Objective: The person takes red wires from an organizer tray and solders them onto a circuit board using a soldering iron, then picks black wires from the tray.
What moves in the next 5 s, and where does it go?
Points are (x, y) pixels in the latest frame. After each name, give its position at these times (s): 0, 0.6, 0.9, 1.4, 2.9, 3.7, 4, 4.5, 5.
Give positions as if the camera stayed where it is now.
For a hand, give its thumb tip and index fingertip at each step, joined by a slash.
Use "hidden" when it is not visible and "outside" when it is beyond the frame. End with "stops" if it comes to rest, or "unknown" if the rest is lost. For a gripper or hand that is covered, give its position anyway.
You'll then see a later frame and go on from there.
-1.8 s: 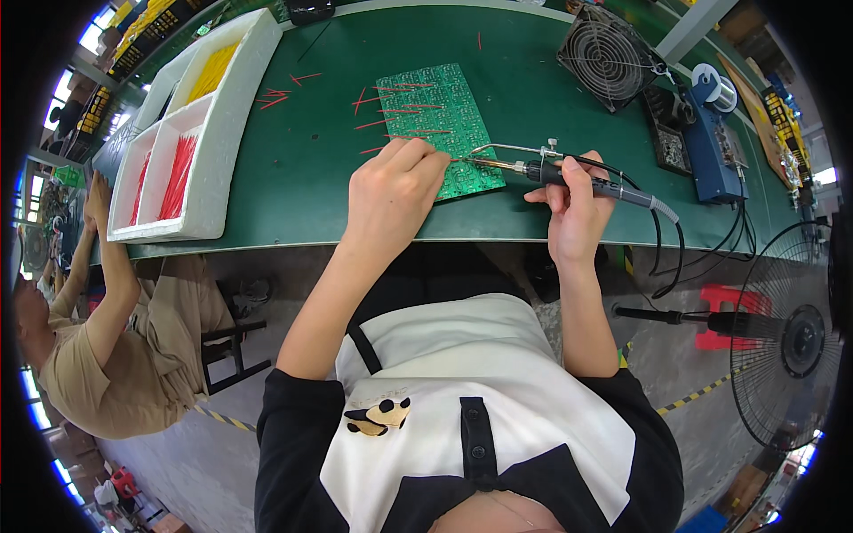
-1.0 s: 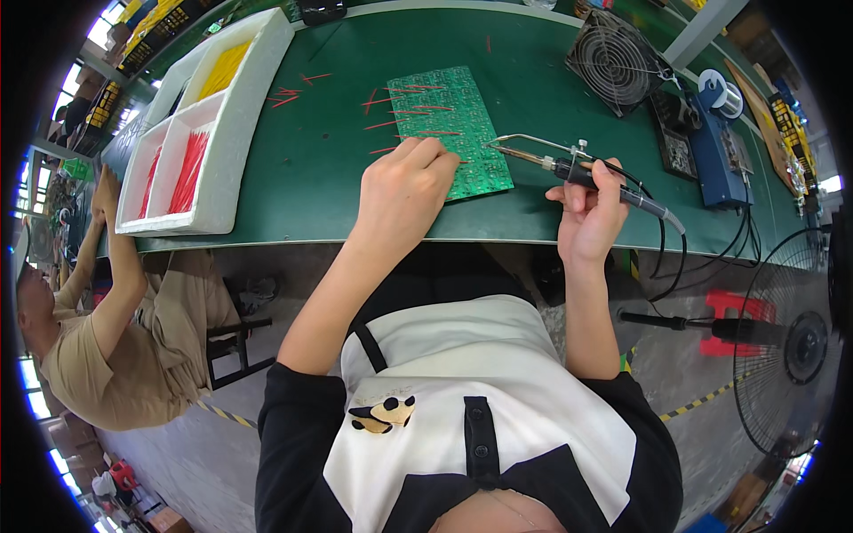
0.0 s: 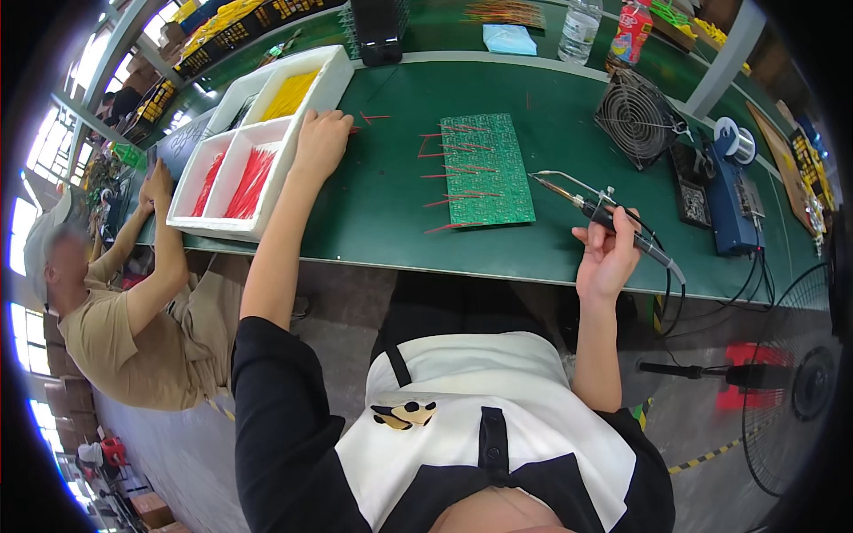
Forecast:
soldering iron: (605, 219) (604, 221) (593, 247) (587, 246) (586, 242) (612, 201) (607, 132) (590, 138) (589, 139)
short red wire: (355, 129) (355, 132) (494, 219) (500, 220) (502, 223) (494, 234) (482, 231) stops
short red wire: hidden hidden hidden hidden hidden hidden hidden (386, 119) (395, 102)
left hand: (341, 132)/(343, 131) (351, 138)/(349, 133) (481, 222)/(485, 216) (487, 226)/(492, 218) (485, 227)/(493, 218) (488, 240)/(492, 229) (407, 136)/(405, 124) (381, 117)/(377, 114) (393, 106)/(390, 103)
right hand: (624, 209)/(609, 212) (622, 215)/(609, 221) (618, 235)/(603, 247) (602, 231)/(597, 245) (602, 226)/(598, 240) (632, 187)/(619, 198) (616, 130)/(607, 135) (602, 130)/(589, 138) (596, 131)/(588, 139)

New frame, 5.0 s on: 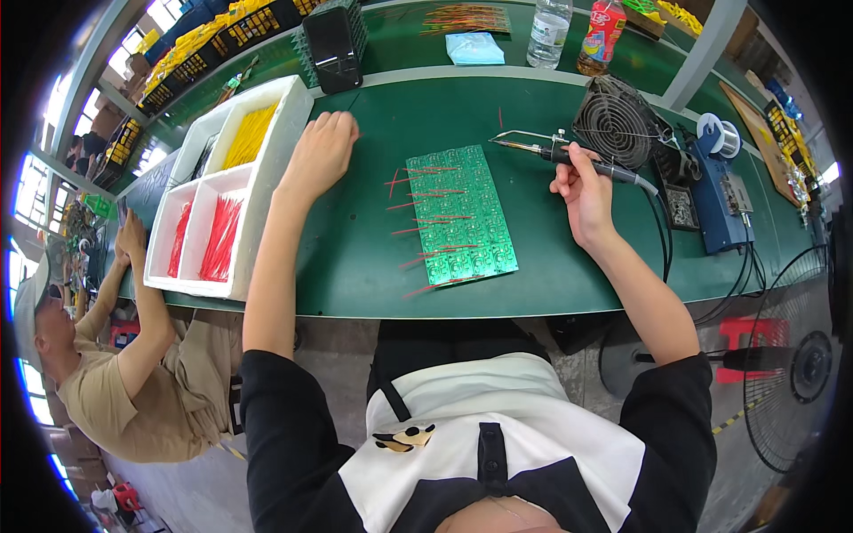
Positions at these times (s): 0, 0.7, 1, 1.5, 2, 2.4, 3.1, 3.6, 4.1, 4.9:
soldering iron: (568, 156) (564, 165) (564, 170) (557, 170) (555, 170) (555, 171) (573, 157) stops
short red wire: (357, 135) (466, 153) (472, 164) (473, 164) (474, 165) (475, 165) (469, 158) (459, 152) stops
short red wire: hidden hidden hidden hidden hidden hidden hidden (339, 146) (375, 137) (448, 170)
left hand: (355, 139)/(352, 136) (460, 157)/(458, 153) (465, 162)/(462, 159) (465, 164)/(461, 163) unknown
right hand: (575, 146)/(566, 154) (571, 148)/(572, 166) (570, 153)/(576, 170) (561, 153)/(570, 172) (560, 154)/(567, 171) (559, 154)/(565, 173) (585, 145)/(586, 160) (591, 144)/(587, 159) (587, 143)/(583, 160) (582, 143)/(581, 160)

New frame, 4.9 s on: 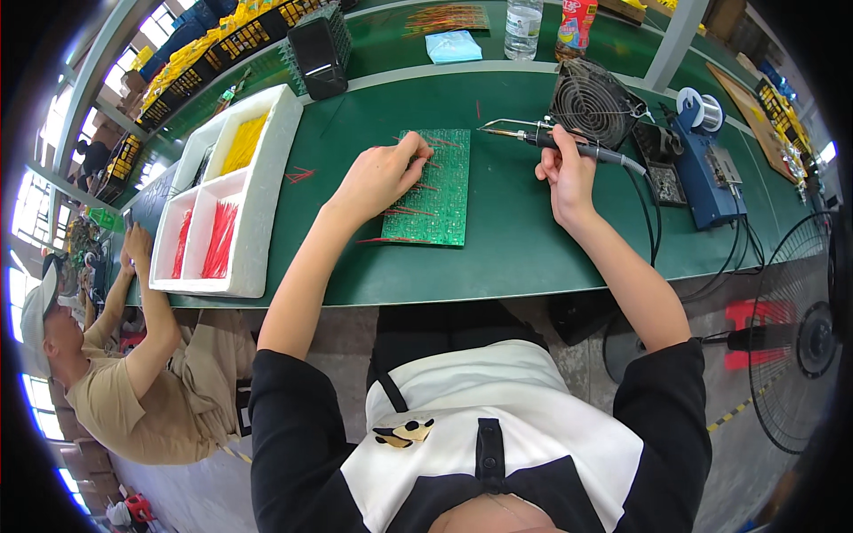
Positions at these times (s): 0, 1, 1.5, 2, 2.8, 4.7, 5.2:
soldering iron: (553, 140) (540, 157) (538, 158) (540, 157) (543, 154) (551, 150) (553, 177)
short red wire: (431, 161) (454, 159) (454, 161) (455, 161) (451, 160) (442, 162) (442, 162)
short red wire: hidden hidden hidden hidden hidden (389, 138) (462, 176)
left hand: (421, 162)/(415, 153) (444, 164)/(446, 160) (445, 167)/(448, 161) (445, 166)/(448, 161) (444, 166)/(447, 161) (369, 151)/(373, 144) (449, 186)/(454, 181)
right hand: (558, 126)/(558, 142) (543, 141)/(551, 157) (541, 141)/(551, 159) unknown

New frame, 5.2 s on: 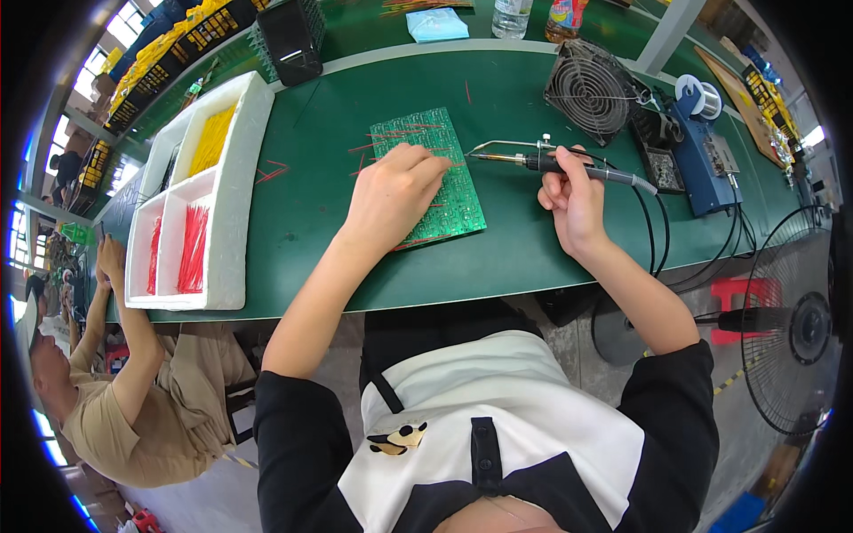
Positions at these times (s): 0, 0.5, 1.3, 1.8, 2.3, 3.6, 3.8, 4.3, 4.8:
short red wire: (453, 164) (449, 173) (448, 172) (447, 173) hidden (428, 161) (428, 161) (428, 161) hidden
short red wire: hidden hidden hidden hidden hidden (276, 164) (283, 162) (283, 145) (453, 171)

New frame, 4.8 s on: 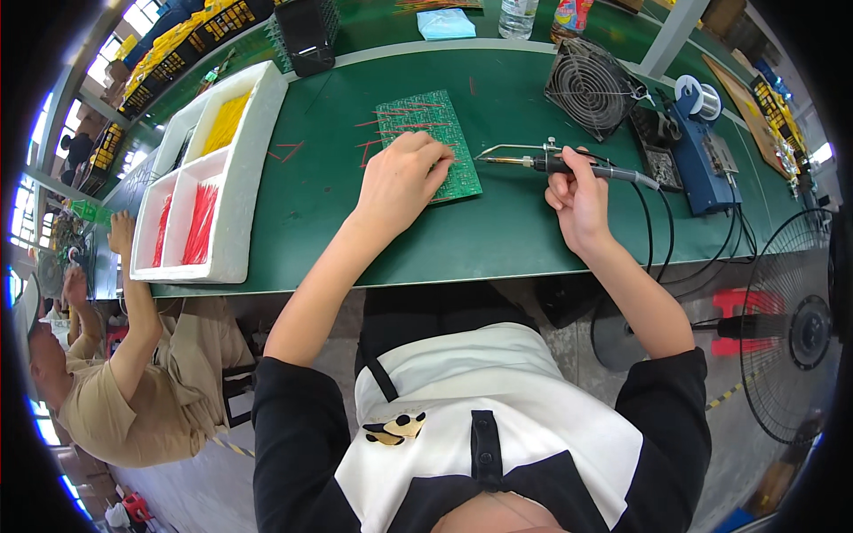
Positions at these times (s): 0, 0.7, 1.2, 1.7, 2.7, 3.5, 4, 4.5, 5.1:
soldering iron: (557, 165) (549, 169) (548, 170) (556, 168) (585, 180) (566, 191) (558, 195) stops
short red wire: hidden hidden hidden hidden (301, 143) (455, 177) (457, 188) stops
left hand: (446, 165)/(445, 161) (446, 173)/(448, 167) (447, 173)/(450, 169) (447, 172)/(450, 168) (293, 147)/(289, 148) (437, 186)/(449, 175) (437, 199)/(449, 183) stops
right hand: (566, 150)/(571, 167) (558, 151)/(566, 170) (556, 153)/(564, 171) (566, 153)/(570, 169) (605, 172)/(591, 177) (577, 178)/(576, 191) (569, 177)/(565, 192) stops

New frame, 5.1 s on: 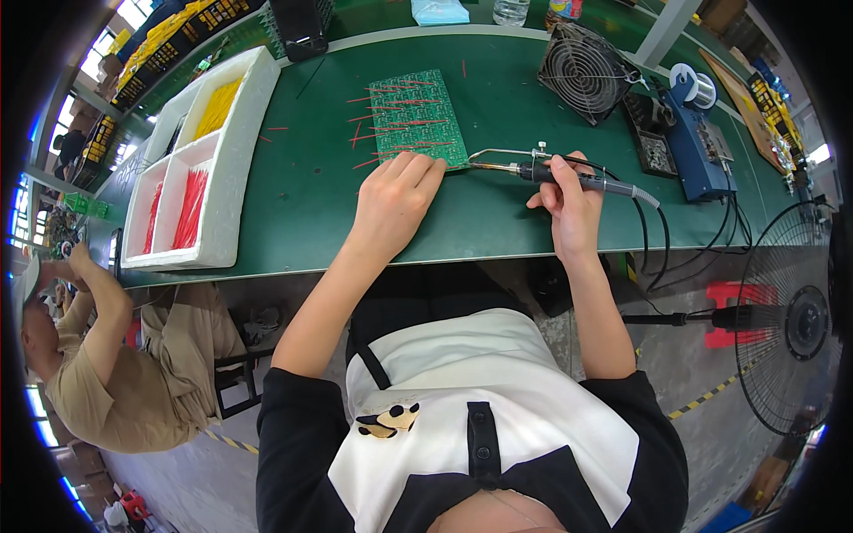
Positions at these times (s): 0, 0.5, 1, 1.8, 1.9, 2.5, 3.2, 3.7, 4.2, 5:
soldering iron: (546, 173) (547, 176) (563, 168) (573, 156) (581, 158) (574, 156) (589, 171) (591, 169) (594, 171) (600, 172)
bunch of black wires: hidden hidden hidden hidden hidden hidden (191, 128) (183, 121) (177, 116) (171, 114)
left hand: (428, 180)/(440, 164) (429, 181)/(442, 164) (428, 179)/(442, 163) (440, 210)/(428, 183) (423, 282)/(392, 243) unknown
right hand: (556, 157)/(557, 174) (555, 159)/(552, 175) (574, 154)/(573, 168) (588, 148)/(578, 155) (593, 151)/(582, 156) (593, 149)/(582, 155) (606, 165)/(592, 165) (612, 163)/(595, 165) (615, 168)/(599, 167) (620, 171)/(603, 164)

